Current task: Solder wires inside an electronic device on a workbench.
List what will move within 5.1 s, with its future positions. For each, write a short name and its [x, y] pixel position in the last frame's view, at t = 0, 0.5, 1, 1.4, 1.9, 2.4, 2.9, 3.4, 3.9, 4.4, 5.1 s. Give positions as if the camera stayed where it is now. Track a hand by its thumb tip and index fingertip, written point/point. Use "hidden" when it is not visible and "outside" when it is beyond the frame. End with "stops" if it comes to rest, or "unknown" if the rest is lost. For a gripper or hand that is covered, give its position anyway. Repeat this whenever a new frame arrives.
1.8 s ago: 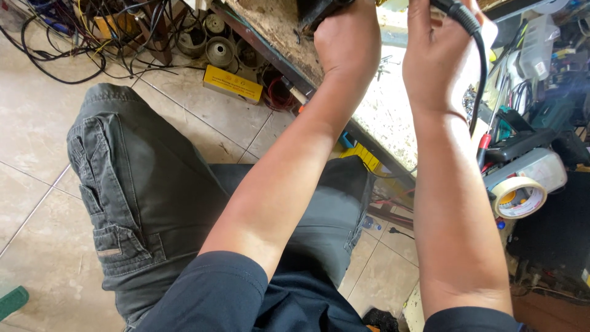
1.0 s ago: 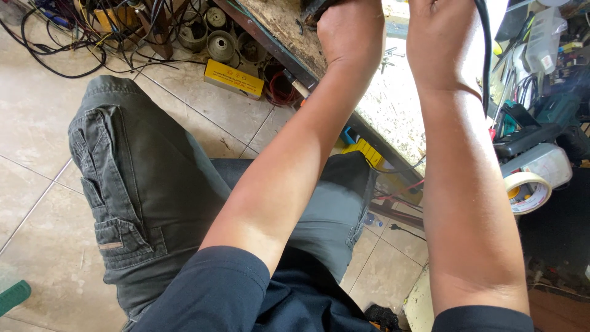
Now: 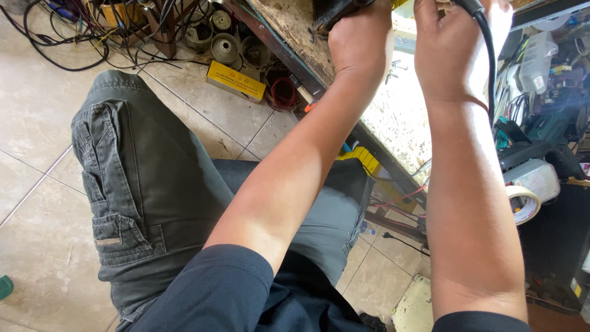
black soldering iron: [466, 4] [473, 7] [452, 5] [444, 8] [548, 73] outside outside outside outside outside outside
left hand: [368, 24]/[377, 18] [364, 28]/[377, 31] [369, 23]/[375, 26] [367, 15]/[378, 9] [367, 17]/[376, 3] [365, 28]/[372, 3] [368, 27]/[373, 7] [354, 28]/outside [355, 32]/[370, 1] [355, 30]/[371, 1] [384, 9]/[381, 4]
right hand: outside outside outside [434, 7]/outside [553, 84]/[574, 73] outside outside outside outside outside outside

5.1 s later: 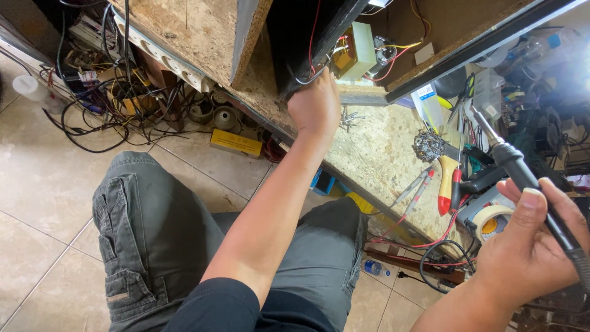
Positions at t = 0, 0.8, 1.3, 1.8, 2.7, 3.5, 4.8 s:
black soldering iron: [516, 168] [564, 245] [507, 239] [460, 210] [382, 179] [410, 155] [389, 144]
thin silver solder wire: hidden hidden [284, 158] [238, 164] [361, 181] hidden [348, 149]
left hand: [328, 78]/[325, 74] [323, 122]/[329, 113] [255, 154]/[258, 155] [146, 98]/[159, 104] [351, 173]/[339, 182] [327, 90]/[327, 89] [331, 145]/[330, 142]
right hand: [536, 191]/[545, 182] [501, 300]/[553, 269] [530, 274]/[535, 263] [473, 233]/[477, 223] [353, 194]/[368, 192] [401, 176]/[419, 156] [371, 153]/[380, 154]

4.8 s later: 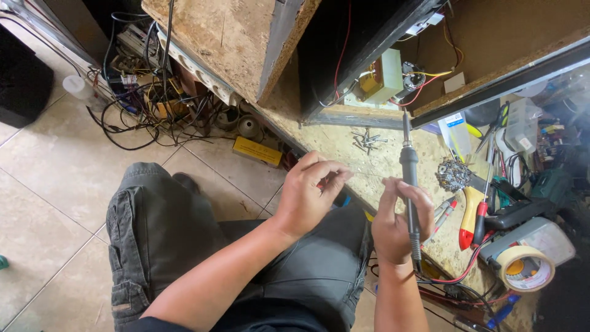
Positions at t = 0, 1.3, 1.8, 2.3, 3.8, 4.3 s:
black soldering iron: [410, 175] [363, 137] [362, 134] stops
thin silver solder wire: [367, 176] [293, 135] stops
left hand: [350, 171]/[349, 168] [337, 96]/[344, 102] [340, 96]/[343, 103] [339, 96]/[342, 102] [340, 96]/[341, 101] [343, 93]/[343, 98]
right hand: [391, 182]/[400, 185] [356, 147]/[359, 131] stops

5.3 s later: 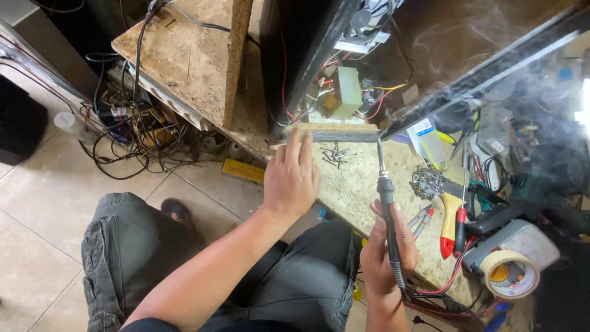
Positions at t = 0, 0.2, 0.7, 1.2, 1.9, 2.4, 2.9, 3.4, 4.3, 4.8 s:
black soldering iron: [387, 205] [399, 216] [412, 226] [421, 235] [422, 240] [417, 238] [413, 238] [412, 227] [422, 214] [423, 216]
left hand: [314, 162]/[309, 132] [319, 151]/[304, 120] [316, 145]/[314, 123] [299, 140]/[299, 123] [316, 129]/[319, 116] [318, 118]/[315, 109] [312, 120]/[312, 118] [312, 112]/[313, 110] [325, 131]/[336, 117] [311, 119]/[317, 108]
right hand: [378, 223]/[394, 206] [389, 234]/[405, 218] [404, 248]/[416, 231] [411, 253]/[426, 237] [412, 257]/[428, 243] [408, 258]/[424, 241] [406, 261]/[420, 243] [405, 246]/[418, 228] [416, 235]/[429, 217] [417, 239]/[431, 220]

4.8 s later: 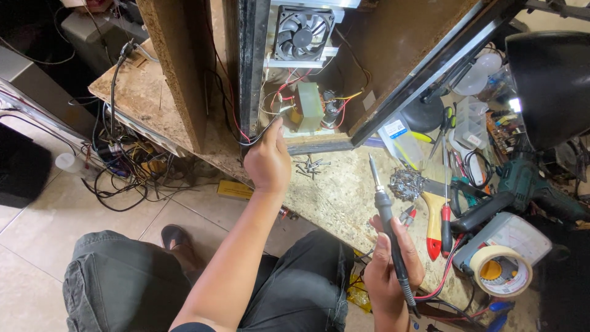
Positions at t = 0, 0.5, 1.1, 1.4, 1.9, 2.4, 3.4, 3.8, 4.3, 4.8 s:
black soldering iron: [385, 216] [351, 199] [325, 176] [342, 172] [345, 182] [334, 166] [303, 150] [299, 149] [296, 151] [295, 153]
left hand: [277, 132]/[280, 122] [279, 126]/[284, 121] [279, 126]/[282, 130] [281, 132]/[284, 125] [284, 131]/[283, 124] [277, 127]/[280, 129] [271, 121]/[279, 130] [273, 120]/[279, 127] stops
right hand: [381, 240]/[393, 219] [350, 214]/[358, 200] [328, 189]/[333, 176] [345, 187]/[351, 175] [348, 198]/[352, 186] [341, 181]/[347, 169] [301, 153]/[306, 144] [296, 155]/[298, 146] stops

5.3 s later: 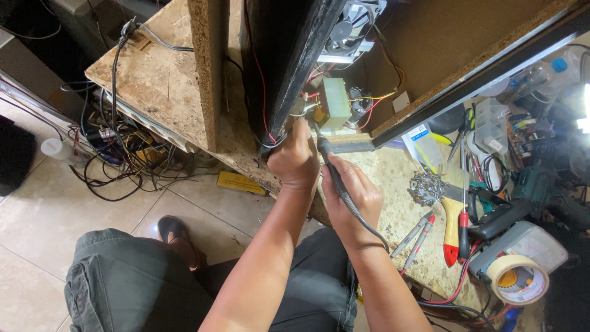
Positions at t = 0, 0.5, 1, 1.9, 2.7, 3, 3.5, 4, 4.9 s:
black soldering iron: [328, 160] [327, 159] [336, 164] [329, 160] [351, 176] [362, 178] [367, 179] [370, 179] [387, 185]
left hand: [302, 119]/[306, 124] [302, 121]/[306, 126] [302, 124]/[307, 133] [302, 121]/[307, 126] [302, 123]/[307, 131] [300, 123]/[306, 131] [297, 122]/[305, 136] stops
right hand: [325, 165]/[327, 153] [322, 167]/[324, 156] [333, 173]/[337, 162] [326, 166]/[328, 154] [353, 188]/[357, 177] [361, 191]/[368, 181] [365, 195]/[374, 184] [368, 194]/[378, 185] [383, 202]/[396, 192]

